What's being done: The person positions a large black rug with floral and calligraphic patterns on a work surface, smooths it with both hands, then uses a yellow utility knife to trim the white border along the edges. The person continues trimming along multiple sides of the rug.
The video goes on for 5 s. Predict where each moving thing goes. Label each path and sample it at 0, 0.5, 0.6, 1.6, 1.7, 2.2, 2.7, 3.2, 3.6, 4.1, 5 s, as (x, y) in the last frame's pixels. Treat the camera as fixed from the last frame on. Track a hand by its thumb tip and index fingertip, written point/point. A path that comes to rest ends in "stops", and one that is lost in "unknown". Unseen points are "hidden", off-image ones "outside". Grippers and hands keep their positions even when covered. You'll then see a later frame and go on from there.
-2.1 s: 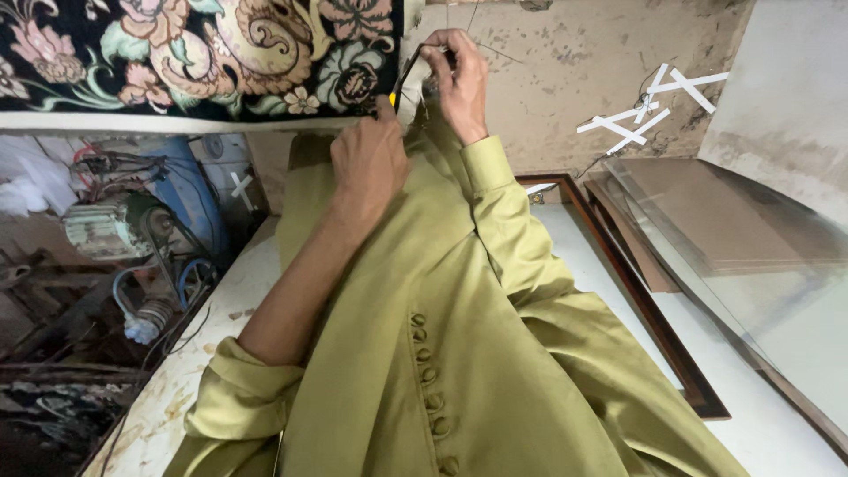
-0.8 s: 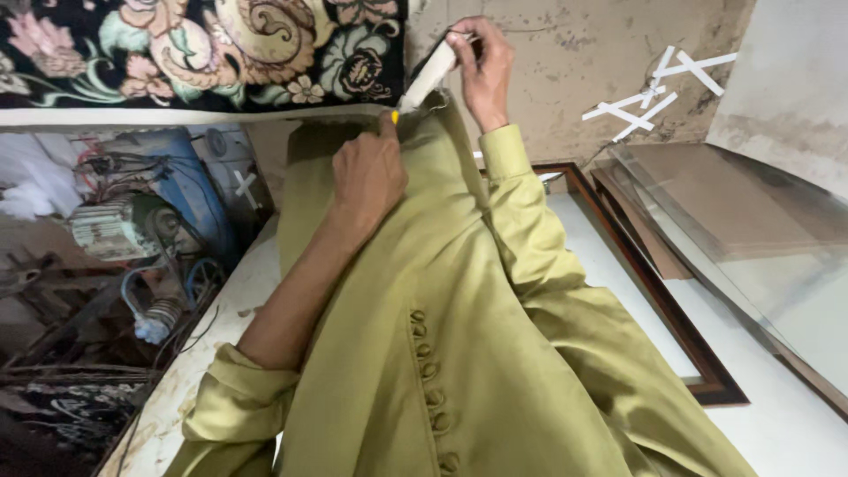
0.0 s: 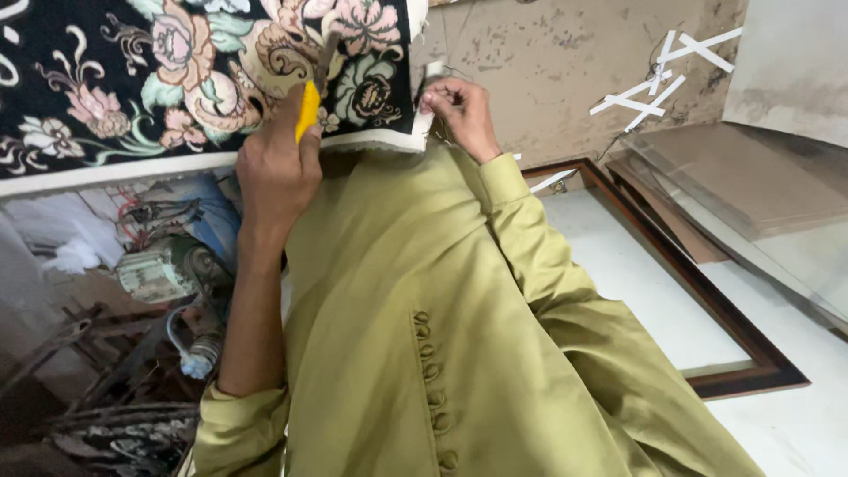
black floral calligraphy rug: (199, 80) (201, 80) (202, 81) (151, 40) (143, 35) outside outside stops
yellow utility knife: (310, 103) (359, 115) (358, 111) (297, 87) (321, 84) (358, 85) (372, 75) hidden hidden hidden (279, 76)
left hand: (311, 125)/(298, 83) (361, 140)/(352, 94) (358, 136)/(350, 89) (295, 101)/(284, 64) (314, 101)/(314, 59) (345, 102)/(386, 70) (361, 84)/(385, 60) (377, 73)/(374, 58) (377, 75)/(373, 58) (355, 80)/(354, 66) (275, 96)/(317, 67)
right hand: (423, 94)/(422, 93) (452, 110)/(453, 112) (456, 118)/(455, 118) (432, 73)/(433, 67) (433, 73)/(434, 68) (413, 72)/(417, 74) (404, 69)/(410, 73) (401, 62)/(406, 65) (402, 62)/(406, 63) (409, 68)/(412, 71) (328, 85)/(359, 55)

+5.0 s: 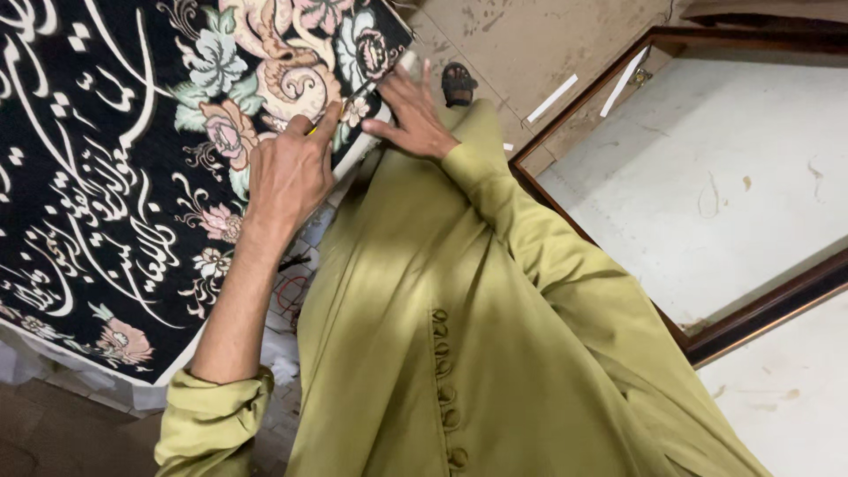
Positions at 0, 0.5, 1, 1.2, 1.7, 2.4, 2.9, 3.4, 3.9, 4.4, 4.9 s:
yellow utility knife: (314, 127) (325, 130) (328, 130) (298, 169) (261, 182) (267, 216) (213, 275) (240, 239) (199, 300) (163, 330) (208, 310)
long white rug border strip: hidden hidden hidden hidden (291, 238) (336, 193) (311, 194) (324, 219) (306, 239) (250, 280) (286, 268)
left hand: (320, 145)/(336, 101) (315, 148)/(339, 104) (332, 143)/(334, 119) (298, 182)/(305, 156) (260, 201)/(285, 158) (267, 231)/(274, 204) (209, 289)/(229, 252) (228, 258)/(243, 229) (195, 313)/(205, 289) (163, 344)/(181, 312) (212, 320)/(207, 298)
right hand: (356, 115)/(367, 75) (373, 107)/(380, 103) (382, 101)/(386, 100) (397, 108)/(400, 106) (320, 175)/(333, 156) (347, 168)/(353, 164) (313, 210)/(329, 187) (275, 226)/(288, 222) (305, 224)/(311, 219) (238, 282)/(249, 265) (247, 283)/(253, 276)

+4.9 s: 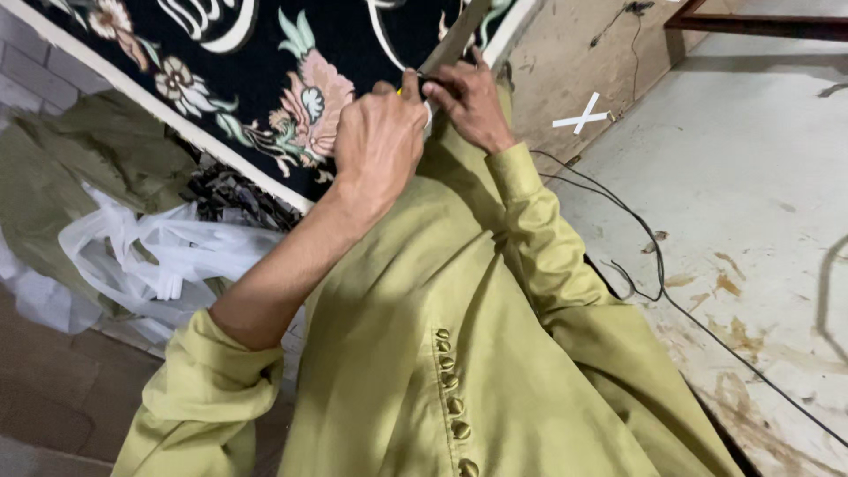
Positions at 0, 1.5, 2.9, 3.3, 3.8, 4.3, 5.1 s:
black floral calligraphy rug: (265, 66) (265, 66) (265, 66) (265, 66) outside outside outside
yellow utility knife: (401, 91) (238, 232) hidden (137, 133) outside outside outside
long white rug border strip: (488, 56) (562, 35) (151, 291) (148, 290) hidden hidden hidden
left hand: (407, 111)/(403, 68) (240, 247)/(238, 215) (92, 336)/(65, 340) (166, 142)/(118, 128) outside outside outside
right hand: (425, 88)/(430, 80) (512, 130)/(510, 118) (358, 136)/(373, 97) (353, 41)/outside outside outside outside

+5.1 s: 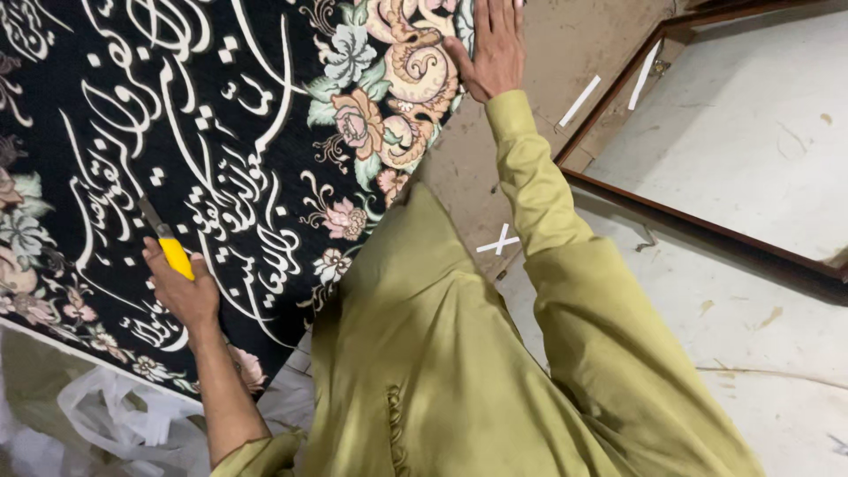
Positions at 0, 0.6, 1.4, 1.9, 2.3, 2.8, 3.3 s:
black floral calligraphy rug: (199, 166) (212, 161) (209, 178) (208, 191) (201, 218) (199, 204) (132, 314)
yellow utility knife: (174, 254) (171, 252) (175, 249) (180, 243) (191, 233) (129, 345) (123, 342)
left hand: (199, 257)/(147, 241) (198, 257)/(145, 242) (200, 252)/(148, 237) (204, 243)/(150, 229) (214, 230)/(171, 214) (146, 342)/(122, 340) (138, 350)/(120, 326)
right hand: (436, 43)/outside (483, 2)/outside outside (462, 13)/outside outside (387, 231)/(379, 237) (309, 348)/(321, 332)

